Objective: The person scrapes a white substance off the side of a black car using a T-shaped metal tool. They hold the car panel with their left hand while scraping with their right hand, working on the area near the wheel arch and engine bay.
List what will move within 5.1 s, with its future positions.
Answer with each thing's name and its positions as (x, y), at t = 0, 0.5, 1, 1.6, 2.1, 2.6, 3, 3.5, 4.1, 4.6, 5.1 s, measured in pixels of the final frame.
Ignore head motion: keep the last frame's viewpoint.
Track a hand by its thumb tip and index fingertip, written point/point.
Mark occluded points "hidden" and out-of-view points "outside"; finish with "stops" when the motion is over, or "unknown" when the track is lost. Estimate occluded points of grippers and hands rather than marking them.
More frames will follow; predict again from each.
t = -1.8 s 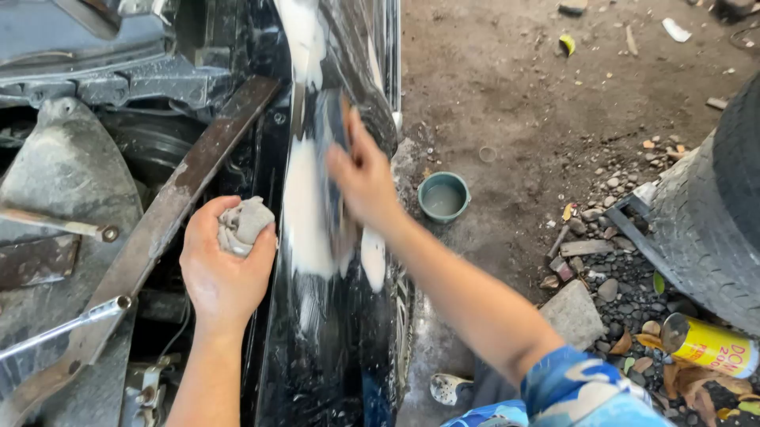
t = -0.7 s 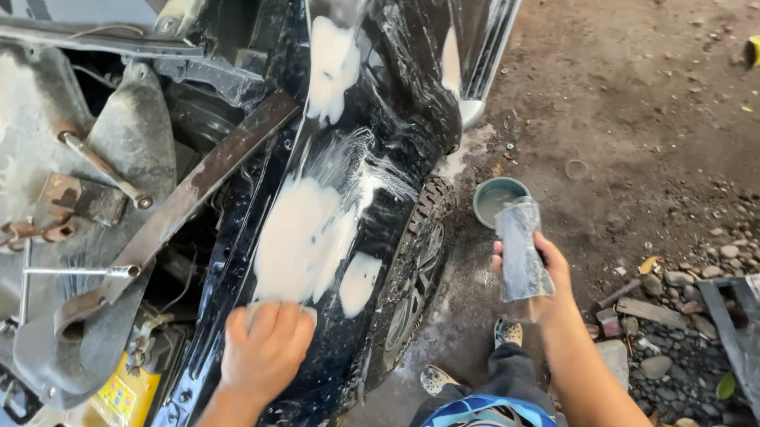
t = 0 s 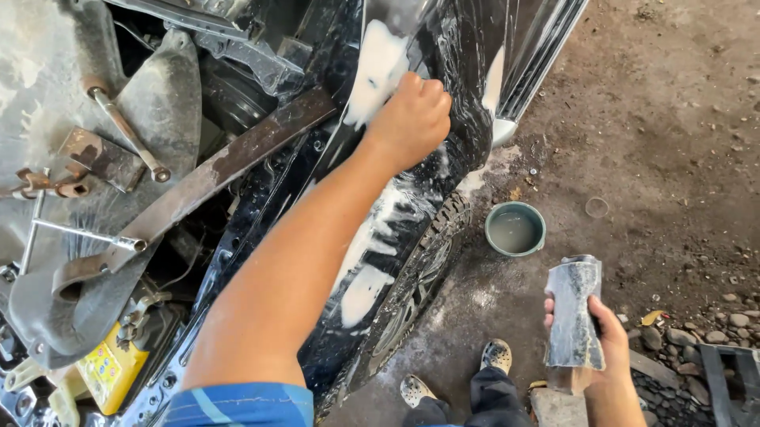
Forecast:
T-shaped metal socket wrench: (74, 230) (74, 230) (74, 230) (74, 230) (74, 230) (74, 230) (38, 197) (4, 135) (516, 360) (471, 376) (450, 333)
sanding block wrapped in grey sandpaper: (574, 318) (508, 307) (473, 326) (483, 365) (479, 343) (187, 313) (19, 341) outside outside stops
crumpled beige rag: (299, 303) (314, 290) (433, 304) (450, 334) (441, 313) (117, 335) outside outside outside stops
left hand: (431, 125)/(424, 123) (337, 325)/(333, 318) (352, 369)/(352, 293) (391, 216)/(392, 154) (336, 303)/(337, 248) outside/(116, 320) outside/(0, 336) outside (198, 424)/(209, 353) (389, 243)/(405, 178) (341, 320)/(356, 256)
right hand: (592, 297)/(556, 286) (523, 288)/(491, 273) (492, 312)/(444, 289) (502, 351)/(461, 319) (492, 334)/(459, 309) (176, 338)/(191, 261) (24, 226)/(32, 182) (23, 199)/(39, 204) outside/(481, 423) outside outside/(438, 404)

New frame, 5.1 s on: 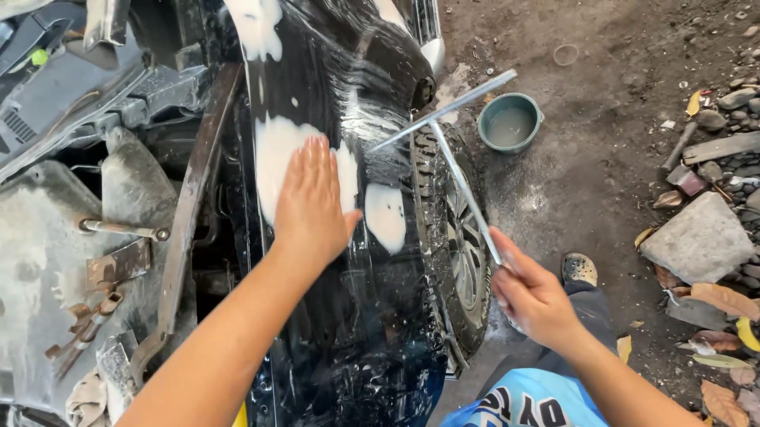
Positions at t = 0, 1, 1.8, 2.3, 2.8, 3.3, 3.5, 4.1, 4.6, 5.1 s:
T-shaped metal socket wrench: (456, 172) (466, 160) (380, 183) (429, 162) (396, 174) (394, 177) (382, 181) (469, 155) (428, 166) (394, 197)
left hand: (358, 209)/(328, 148) (350, 269)/(321, 207) (351, 268)/(324, 207) (350, 269)/(324, 210) (350, 264)/(325, 206) (351, 264)/(325, 206) (350, 265)/(326, 206) (329, 135)/(296, 74) (344, 238)/(308, 178) (341, 287)/(305, 227)
right hand: (500, 276)/(495, 232) (447, 279)/(458, 240) (432, 281)/(438, 242) (434, 273)/(440, 233) (426, 281)/(428, 242) (426, 285)/(428, 247) (424, 281)/(426, 243) (475, 269)/(486, 229) (450, 279)/(454, 238) (430, 298)/(428, 263)

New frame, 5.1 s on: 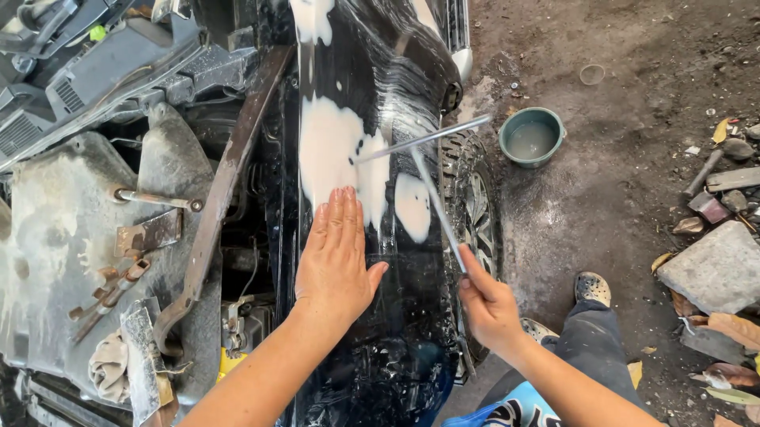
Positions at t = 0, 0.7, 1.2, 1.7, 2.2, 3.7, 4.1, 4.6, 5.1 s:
T-shaped metal socket wrench: (431, 187) (454, 180) (429, 172) (484, 167) (433, 168) (499, 172) (492, 173) (516, 172) (516, 173)
left hand: (384, 263)/(355, 202) (383, 263)/(353, 202) (387, 263)/(355, 201) (386, 263)/(356, 202) (385, 264)/(356, 201) (396, 154)/(358, 88) (395, 221)/(359, 150) (387, 281)/(356, 208) (382, 177)/(345, 109)
right hand: (464, 285)/(464, 249) (463, 280)/(471, 242) (455, 269)/(465, 231) (462, 275)/(474, 239) (455, 266)/(459, 228) (507, 271)/(516, 235) (505, 274)/(504, 241) (494, 289)/(509, 248) (501, 284)/(518, 245)

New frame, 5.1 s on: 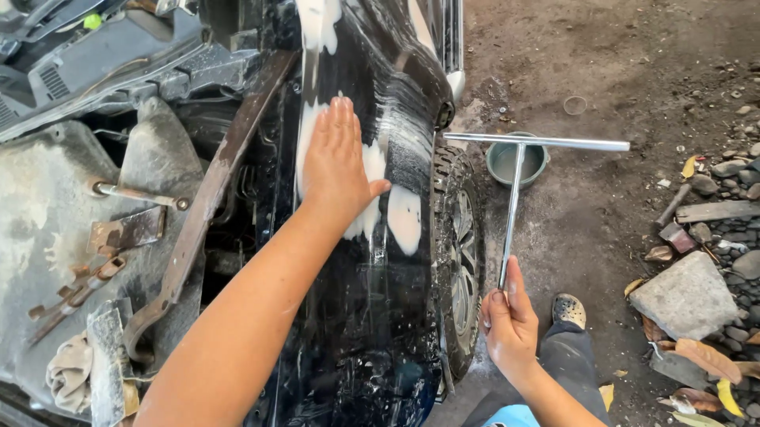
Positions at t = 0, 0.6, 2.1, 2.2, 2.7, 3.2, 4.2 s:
T-shaped metal socket wrench: (515, 192) (504, 193) (525, 186) (424, 193) (460, 184) (502, 202) (508, 199)
left hand: (388, 186)/(356, 116) (384, 273)/(351, 199) (371, 270)/(338, 201) stops
right hand: (495, 299)/(514, 262) (492, 297)/(508, 261) (467, 300)/(488, 263) (445, 299)/(460, 260) (452, 288)/(464, 247) (449, 295)/(467, 259) (453, 298)/(474, 262)

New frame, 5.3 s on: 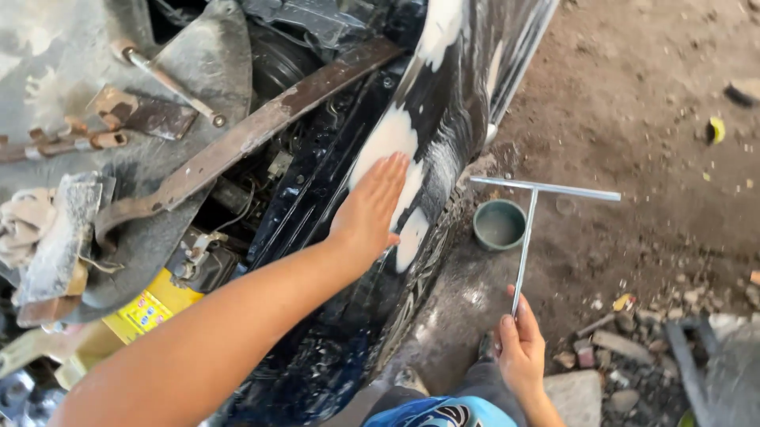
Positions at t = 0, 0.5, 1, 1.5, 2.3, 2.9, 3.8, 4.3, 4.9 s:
T-shaped metal socket wrench: (528, 231) (536, 196) (527, 209) (505, 233) (567, 232) (560, 243) (503, 239) (460, 242) (454, 236)
left hand: (395, 238)/(402, 169) (385, 250)/(382, 184) (380, 295)/(372, 223) (410, 294)/(402, 214) (434, 282)/(431, 202) (479, 162)/(493, 89) (427, 281)/(422, 207) (421, 290)/(414, 215) (426, 290)/(415, 215)
right hand: (505, 319)/(511, 290) (536, 284)/(523, 267) (540, 295)/(534, 267) (510, 324)/(514, 290) (524, 322)/(548, 293) (532, 330)/(551, 301) (495, 333)/(507, 300) (461, 326)/(479, 296) (461, 319)/(482, 291)

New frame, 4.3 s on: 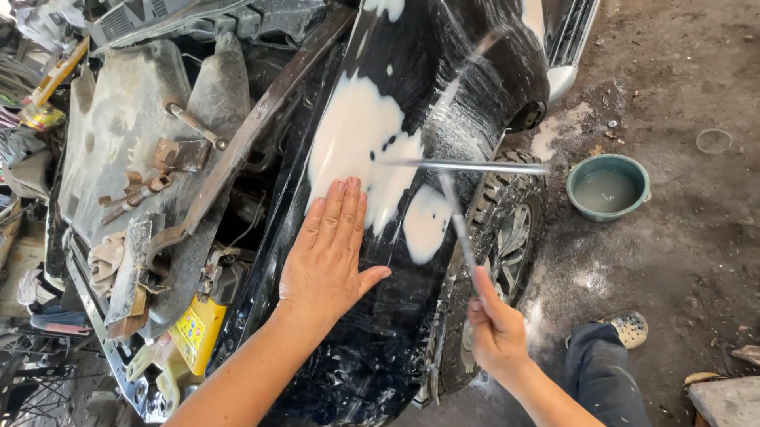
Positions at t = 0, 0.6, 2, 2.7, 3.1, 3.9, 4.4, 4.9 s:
T-shaped metal socket wrench: (456, 210) (438, 204) (447, 215) (449, 226) (509, 226) (471, 199) (476, 192) (508, 178)
left hand: (385, 268)/(356, 189) (388, 267)/(355, 190) (384, 272)/(356, 205) (384, 273)/(355, 207) (384, 276)/(355, 210) (387, 280)/(359, 214) (388, 280)/(360, 215) (410, 187)/(377, 104)
right hand: (472, 306)/(480, 270) (463, 298)/(475, 264) (455, 308)/(466, 273) (452, 318)/(465, 285) (451, 303)/(474, 273) (452, 289)/(465, 256) (455, 284)/(469, 250) (502, 288)/(518, 250)

